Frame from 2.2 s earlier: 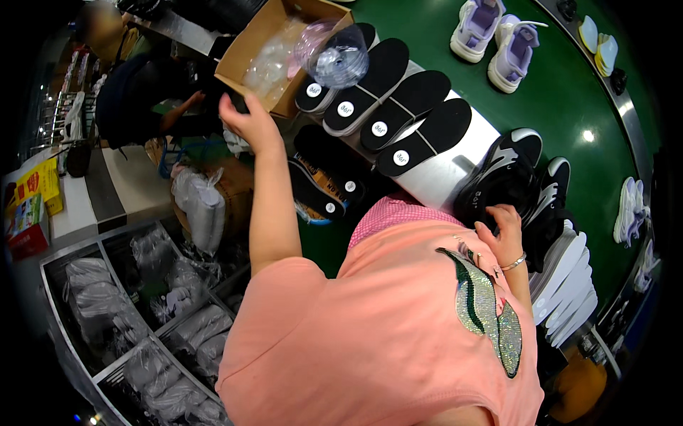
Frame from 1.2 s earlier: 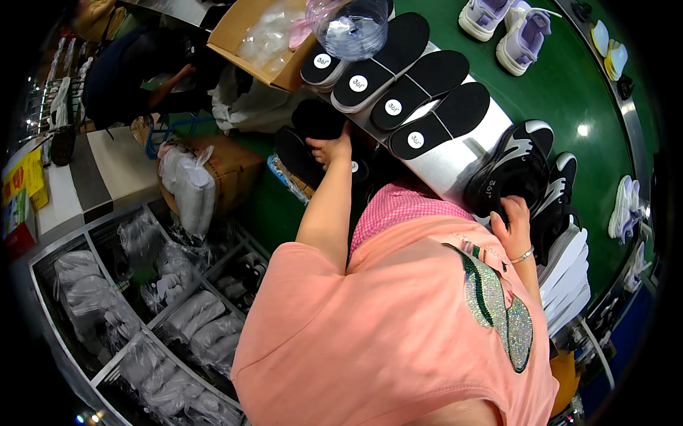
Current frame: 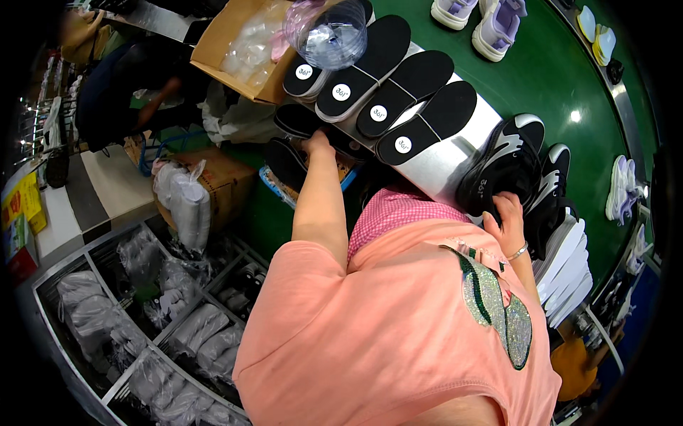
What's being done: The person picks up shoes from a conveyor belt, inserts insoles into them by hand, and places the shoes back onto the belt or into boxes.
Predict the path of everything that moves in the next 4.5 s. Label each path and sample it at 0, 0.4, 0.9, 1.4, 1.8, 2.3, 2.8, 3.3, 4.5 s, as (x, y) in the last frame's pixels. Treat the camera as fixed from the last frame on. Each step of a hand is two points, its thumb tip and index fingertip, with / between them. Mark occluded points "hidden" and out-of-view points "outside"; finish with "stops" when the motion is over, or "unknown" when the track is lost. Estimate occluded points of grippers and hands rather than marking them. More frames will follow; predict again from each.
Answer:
black sneaker with gray toe: (503, 166) (501, 167) (502, 167) (503, 158) (504, 161) (508, 148) stops
black sneaker with gray toe: (550, 196) (550, 196) (550, 196) (550, 196) (550, 196) (550, 196) (547, 205) (536, 200) (532, 200)
black insole: hidden hidden hidden (313, 128) (322, 136) (560, 201) (553, 285) (525, 255) hidden
stack of black insoles: (315, 128) (317, 133) (331, 141) (323, 133) (336, 149) stops
left hand: (322, 125)/(316, 135) (331, 151)/(301, 144) (320, 136)/(309, 144) (339, 142)/(304, 146) (302, 134)/(279, 154) (519, 247)/(531, 205) (543, 220)/(563, 202) (551, 193)/(550, 185) (554, 191)/(551, 183)
right hand: (483, 217)/(494, 200) (483, 218)/(493, 200) (487, 219)/(493, 202) (493, 219)/(498, 203) (488, 219)/(497, 203) (509, 237)/(544, 209) (547, 271)/(536, 279) (529, 225)/(528, 224) (517, 234)/(515, 226)

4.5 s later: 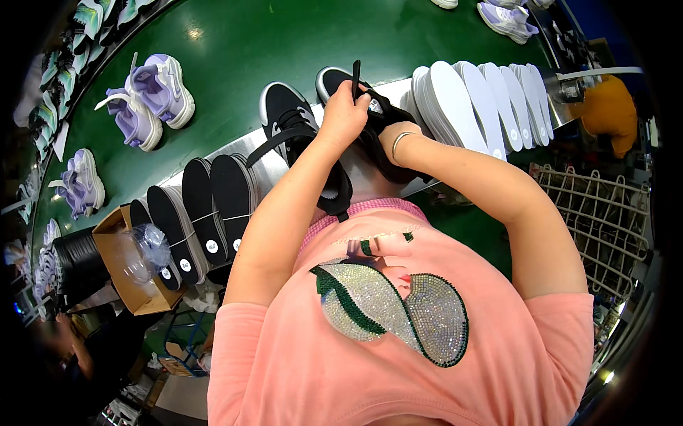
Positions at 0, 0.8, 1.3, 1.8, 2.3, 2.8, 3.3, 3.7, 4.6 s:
black sneaker with gray toe: (370, 122) (378, 124) (378, 119) (362, 122) (366, 113) stops
black insole: (240, 301) (240, 301) (240, 301) (240, 301) (240, 301) (239, 293) (258, 293) (255, 297) (368, 121)
clear plastic shoe insert: hidden hidden (404, 107) (246, 246) (178, 315) hidden hidden hidden hidden
left hand: (367, 95)/(360, 91) (376, 103)/(372, 97) (372, 85)/(362, 81) (262, 151)/(261, 142) (184, 307)/(186, 326) (261, 277)/(251, 301) (259, 293)/(259, 309) (264, 282)/(262, 304) (351, 187)/(334, 165)
right hand: (400, 157)/(394, 151) (385, 123)/(380, 126) (414, 109)/(408, 117) (404, 164)/(400, 150) (403, 166)/(392, 140) (407, 159)/(398, 136) (399, 166)/(389, 144) (399, 165)/(391, 145) (391, 174)/(397, 134)

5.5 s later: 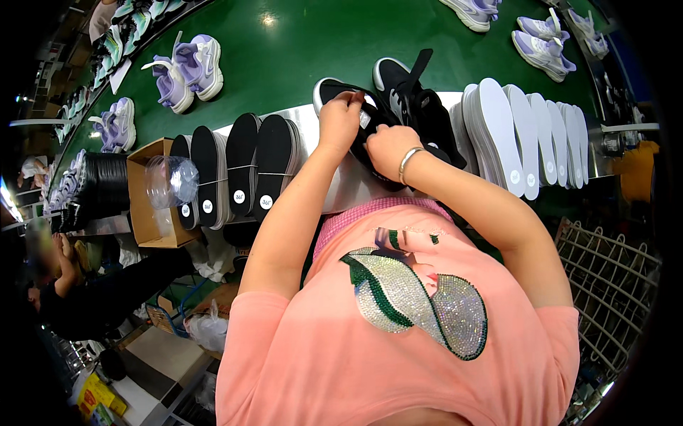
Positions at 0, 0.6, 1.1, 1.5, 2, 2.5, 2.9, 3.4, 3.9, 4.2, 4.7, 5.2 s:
black sneaker with gray toe: (365, 130) (363, 130) (364, 130) (363, 131) (367, 136) (357, 128) (332, 89) (267, 48) stops
black sneaker with gray toe: (416, 110) (416, 110) (416, 110) (416, 110) (416, 110) (417, 118) (390, 102) (315, 35) stops
black insole: (384, 170) (374, 148) (377, 151) (380, 153) (383, 156) hidden hidden hidden hidden hidden hidden hidden
white and purple sneaker: (467, 13) (467, 13) (467, 13) (467, 13) (467, 13) (467, 13) (467, 13) (467, 13) outside outside (389, 89) (389, 120)
white and purple sneaker: outside outside outside outside outside outside outside outside outside outside (426, 93) (416, 117)
left hand: (359, 93)/(359, 102) (360, 95)/(356, 102) (359, 93)/(360, 101) (358, 95)/(358, 103) (358, 94)/(357, 102) (397, 163)/(375, 126) (358, 99)/(348, 57) (376, 96)/(370, 76) (391, 136)/(388, 117) (391, 129)/(388, 111) (365, 120)/(344, 109) (358, 116)/(344, 97)
right hand: (378, 156)/(381, 147) (399, 169)/(398, 168) (386, 166)/(383, 165) (394, 170)/(390, 165) (405, 186)/(404, 177) (446, 140)/(450, 129) (431, 140)/(426, 130) (473, 39)/(475, 21) (455, 15)/(461, 8) (435, 17)/(443, 14) (395, 145)/(400, 137) (390, 176)/(393, 160)

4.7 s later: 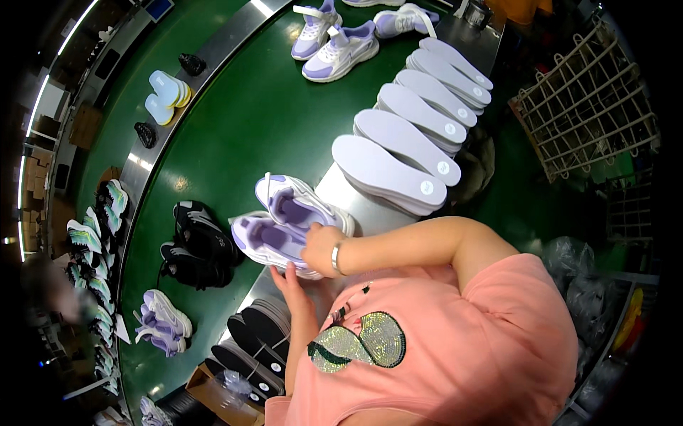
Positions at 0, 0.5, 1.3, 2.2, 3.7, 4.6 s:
white and purple sneaker: (275, 245) (291, 263) (293, 264) (299, 261) stops
white and purple sneaker: (303, 208) (316, 226) (325, 226) stops
white and purple sneaker: (406, 21) (406, 21) (406, 21) (378, 30) stops
stack of white insoles: (448, 79) (448, 79) (448, 79) (448, 79) (448, 79) (470, 70)
stack of white insoles: (458, 62) (458, 62) (458, 62) (458, 62) (458, 62) (481, 53)
left hand: (290, 264)/(273, 262) (283, 265)/(263, 259) (264, 261)/(262, 255) (401, 173)/(370, 159) (452, 101)/(437, 105) (494, 78)/(479, 92)
right hand: (321, 266)/(320, 254) (340, 286)/(332, 272) (362, 247)/(352, 228) (391, 6)/(389, 8) (462, 60)/(459, 65) (501, 74)/(487, 76)

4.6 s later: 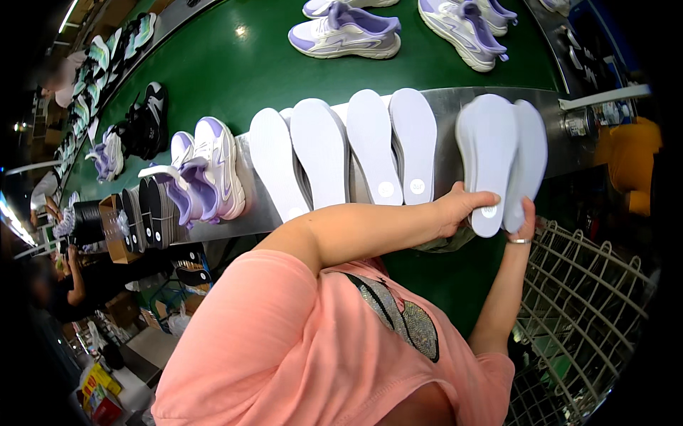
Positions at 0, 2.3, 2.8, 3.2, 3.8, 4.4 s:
stack of white insoles: (277, 163) (298, 174) (315, 164) (302, 162) stops
stack of white insoles: (322, 154) (334, 163) (355, 156) (342, 154) stops
stack of white insoles: (375, 146) (375, 146) (411, 154) (397, 155) stops
stack of white insoles: (414, 144) (414, 144) (450, 149) (433, 148) stops
stack of white insoles: (488, 160) (476, 138) (481, 139) (473, 144) stops
stack of white insoles: (527, 160) (504, 149) (511, 139) (504, 146) stops
white insole: hidden (298, 172) (316, 163) (311, 165) (334, 153) (212, 194)
white insole: hidden (336, 162) (357, 154) (345, 154) stops
left hand: (495, 197)/(476, 189) (303, 193)/(282, 171) (324, 165)/(302, 150) (278, 192)/(274, 172) (179, 190)/(171, 176) (192, 157)/(194, 157)
right hand: (526, 199)/(514, 184) (364, 220)/(369, 197) (503, 146)/(523, 135) (403, 169)/(412, 152) (331, 174)/(354, 155) (213, 206)/(218, 201)

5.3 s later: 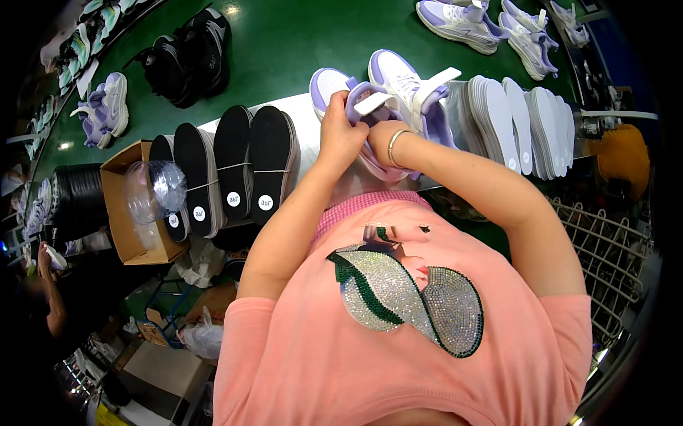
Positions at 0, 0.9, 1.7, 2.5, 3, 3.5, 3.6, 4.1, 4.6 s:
white and purple sneaker: (357, 126) (359, 122) (356, 121) (345, 110) stops
white and purple sneaker: (414, 101) (414, 101) (414, 101) (418, 108) (418, 116) (413, 114) stops
white insole: hidden (375, 147) (357, 141) (350, 133) (346, 128) stops
white insole: (520, 124) (520, 124) (520, 124) (515, 125) (491, 160) (455, 128) (445, 122) hidden hidden
left hand: (358, 123)/(350, 95) (356, 122)/(357, 93) (337, 95)/(303, 61) (431, 118)/(419, 75) (427, 90)/(417, 89) (417, 83)/(404, 81) (416, 83)/(403, 81) (419, 85)/(408, 82) (414, 84)/(402, 81)
right hand: (375, 153)/(380, 150) (397, 177)/(389, 165) (484, 145)/(500, 121) (503, 140)/(515, 132) (481, 156)/(479, 164) (467, 164)/(472, 151) (457, 154)/(460, 148) (427, 141)/(430, 141) (434, 150)/(435, 147)

